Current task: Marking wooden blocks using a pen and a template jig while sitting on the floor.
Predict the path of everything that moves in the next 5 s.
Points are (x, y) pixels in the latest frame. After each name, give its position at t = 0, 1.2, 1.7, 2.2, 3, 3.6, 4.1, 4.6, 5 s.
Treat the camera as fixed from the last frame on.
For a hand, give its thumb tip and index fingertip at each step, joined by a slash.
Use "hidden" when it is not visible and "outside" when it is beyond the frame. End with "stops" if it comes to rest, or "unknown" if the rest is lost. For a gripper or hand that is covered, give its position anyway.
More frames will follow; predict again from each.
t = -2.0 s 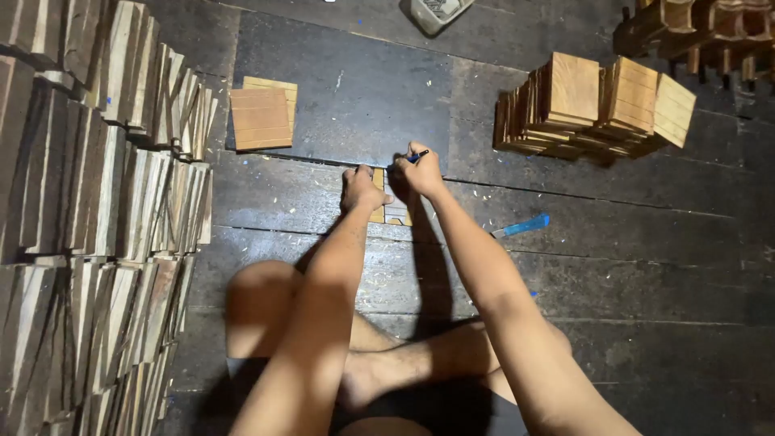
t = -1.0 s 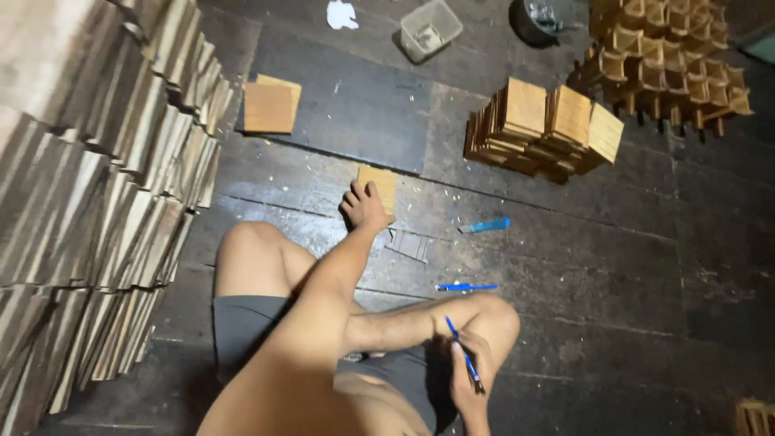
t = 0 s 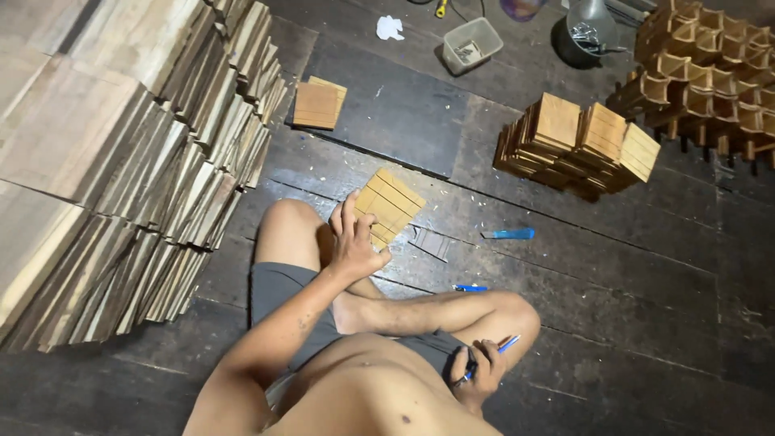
blue pen: (492, 358) (494, 330) (548, 131) (550, 134) (397, 217) (421, 210) (419, 233) (429, 198) (421, 206)
dark notched template jig: (430, 242) (430, 242) (430, 242) (435, 243) (352, 210) (356, 210) (361, 206) (363, 207) (382, 202)
yellowish square wooden block: (385, 207) (328, 99) (337, 105) stops
brown square wooden block: (557, 121) (557, 121) (557, 120) (556, 115) (400, 194) (417, 189) (412, 196) (410, 188) (412, 183)
left hand: (384, 248)/(373, 223) (355, 125)/(331, 89) (379, 226)/(379, 206) (426, 260)/(438, 240) (359, 224)/(336, 207) (363, 222)/(342, 205) (366, 221)/(346, 202) (368, 220)/(349, 202) (389, 217)/(371, 199)
right hand: (467, 349)/(472, 348) (473, 340)/(479, 330) (532, 132)/(550, 129) (551, 139)/(556, 138) (375, 215)/(385, 205) (410, 203)/(420, 197) (417, 216)/(415, 214) (417, 201)/(432, 192) (408, 210)/(422, 195)

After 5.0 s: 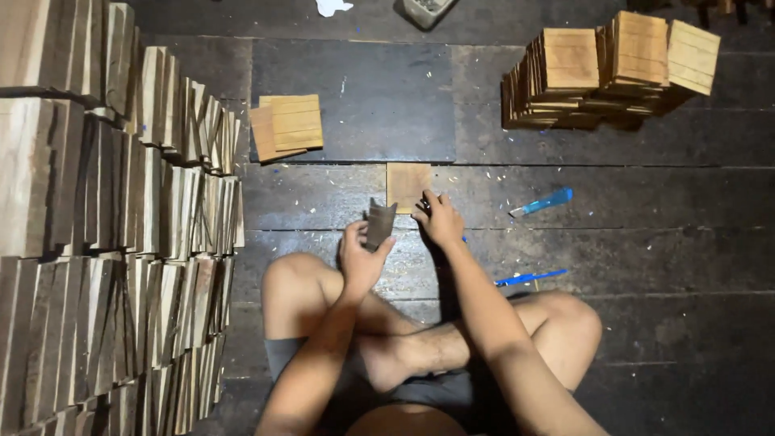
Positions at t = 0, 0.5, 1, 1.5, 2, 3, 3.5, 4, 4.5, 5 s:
blue pen: (427, 207) (429, 217) (320, 122) (369, 157) (349, 131) (421, 185) (440, 198) (432, 201) (423, 202) (417, 205)
dark notched template jig: (380, 224) (420, 190) (307, 135) (353, 121) (330, 127) (404, 180) (425, 189) (410, 199) (416, 186) (411, 187)
pair of square wooden blocks: (263, 132) (263, 132) (281, 115) (297, 100) (296, 111) hidden hidden hidden hidden hidden
left hand: (393, 241)/(367, 225) (358, 165)/(329, 150) (287, 125)/(260, 113) (303, 135)/(286, 111) (310, 132)/(291, 119) (296, 103)/(267, 113) (318, 119)/(268, 89) (317, 129)/(279, 95) (397, 211)/(397, 179) (397, 218)/(398, 187)
right hand: (414, 217)/(425, 194) (411, 181)/(412, 180) (297, 127)/(304, 132) (350, 108)/(362, 110) (317, 143)/(321, 128) (395, 182)/(406, 173) (417, 199)/(427, 188) (407, 210)/(424, 188) (406, 213)/(424, 190) (401, 215)/(419, 193)

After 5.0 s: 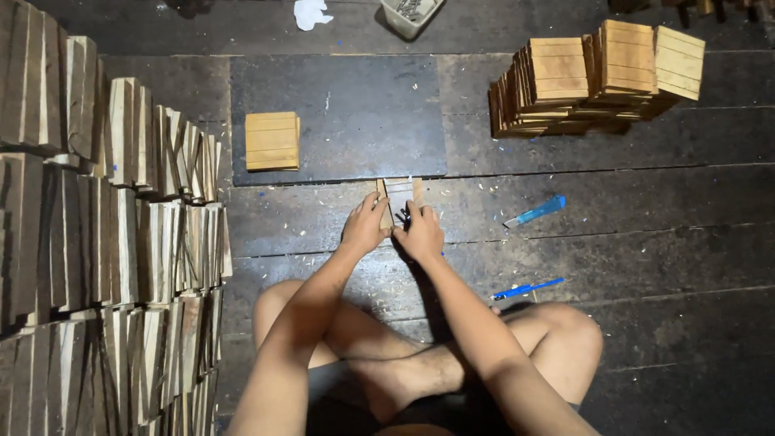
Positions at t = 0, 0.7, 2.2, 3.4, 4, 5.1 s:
blue pen: (408, 218) (413, 223) (434, 231) (423, 197) (381, 194) (380, 197)
dark notched template jig: (401, 201) (400, 202) (400, 205) (402, 206) (399, 216) (399, 214)
left hand: (388, 233)/(387, 201) (400, 234)/(396, 204) (403, 229)/(398, 207) (425, 230)/(415, 216) (411, 223)/(397, 220) (410, 214)/(395, 208)
right hand: (392, 230)/(409, 205) (405, 227)/(409, 214) (428, 228)/(437, 231) (415, 198)/(423, 195) (378, 210)/(380, 200) (376, 211)/(378, 202)

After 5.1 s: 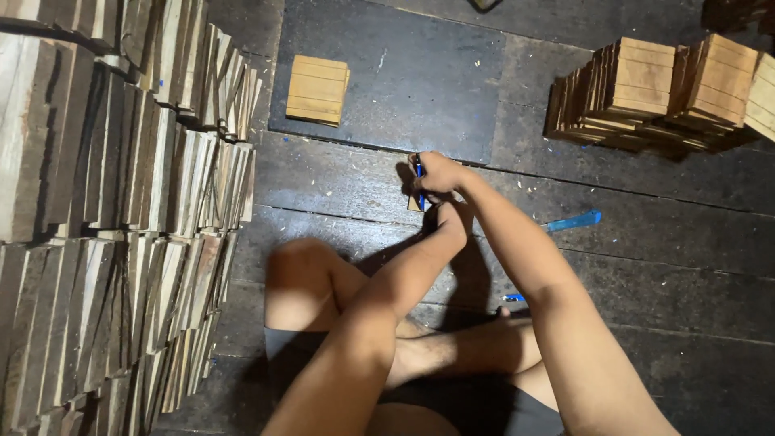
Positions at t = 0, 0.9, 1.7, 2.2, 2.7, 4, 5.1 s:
blue pen: (419, 176) (424, 162) (426, 138) (471, 155) (463, 160) (463, 151) (490, 183)
dark notched template jig: (434, 197) (438, 195) (437, 186) (443, 181) (439, 183) (436, 182) (441, 187)
left hand: (445, 199)/(431, 189) (458, 210)/(452, 202) (451, 207)/(443, 191) (457, 209)/(460, 197) (452, 208)/(450, 198) (453, 210)/(451, 211) (442, 209)/(442, 214)
right hand: (412, 189)/(415, 180) (421, 176)/(420, 172) (419, 152)/(419, 147) (463, 155)/(473, 153) (453, 157)/(461, 156) (453, 151)/(458, 150) (484, 180)/(490, 180)

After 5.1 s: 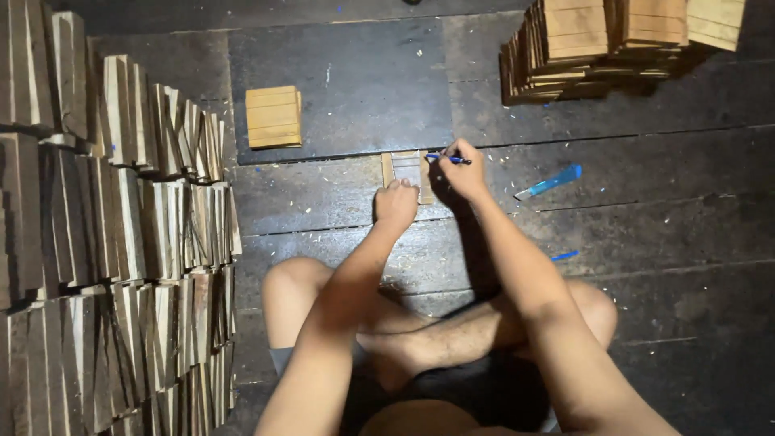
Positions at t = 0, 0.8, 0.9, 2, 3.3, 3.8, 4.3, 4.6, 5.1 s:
blue pen: (449, 159) (442, 216) (445, 220) (420, 217) (422, 217) (413, 218) (417, 216) (421, 218) (464, 208)
left hand: (412, 194)/(415, 199) (408, 193)/(410, 199) (400, 187)/(403, 180) (405, 191)/(378, 168) (403, 191)/(377, 168) (403, 191)/(378, 168) (403, 191)/(377, 168) (403, 190)/(377, 167) (412, 189)/(387, 170)
right hand: (443, 157)/(448, 155) (437, 213)/(444, 213) (436, 219)/(446, 219) (414, 214)/(422, 217) (416, 214)/(422, 219) (409, 214)/(417, 221) (410, 212)/(418, 219) (414, 216)/(418, 219) (456, 202)/(464, 208)

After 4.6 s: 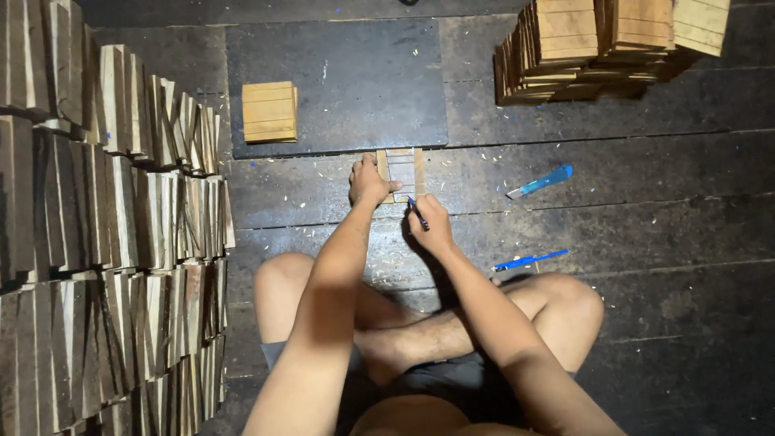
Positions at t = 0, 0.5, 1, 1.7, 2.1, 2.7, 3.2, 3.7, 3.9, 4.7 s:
blue pen: (418, 213) (460, 204) (485, 197) (484, 196) (503, 185) (567, 68) (588, 47) (469, 215) (437, 236) (461, 200)
dark notched template jig: (401, 172) (404, 176) hidden hidden hidden (476, 229) (476, 229) (476, 229) (476, 229) (447, 207)
brown square wooden block: (401, 174) (402, 176) (403, 178) (399, 180) (356, 135) (271, 104) (266, 102) (269, 110) stops
tan square wooden block: (566, 28) (566, 28) (566, 28) (566, 28) (566, 28) (567, 15) outside (418, 200) (405, 192) (404, 179)
left hand: (401, 185)/(375, 162) (410, 184)/(385, 165) (440, 209)/(416, 189) (409, 214)/(390, 188) (385, 174)/(344, 142) (309, 134)/(274, 113) (301, 130)/(264, 105) (404, 186)/(401, 180) (403, 201)/(386, 176) (400, 207)/(389, 175)
right hand: (411, 212)/(415, 214) (453, 198)/(461, 204) (484, 187)/(487, 183) (477, 183)/(477, 177) (501, 173)/(495, 171) (522, 55)/(553, 32) (577, 31)/(587, 11) (424, 217)/(420, 209) (406, 242)/(409, 228) (441, 214)/(459, 190)

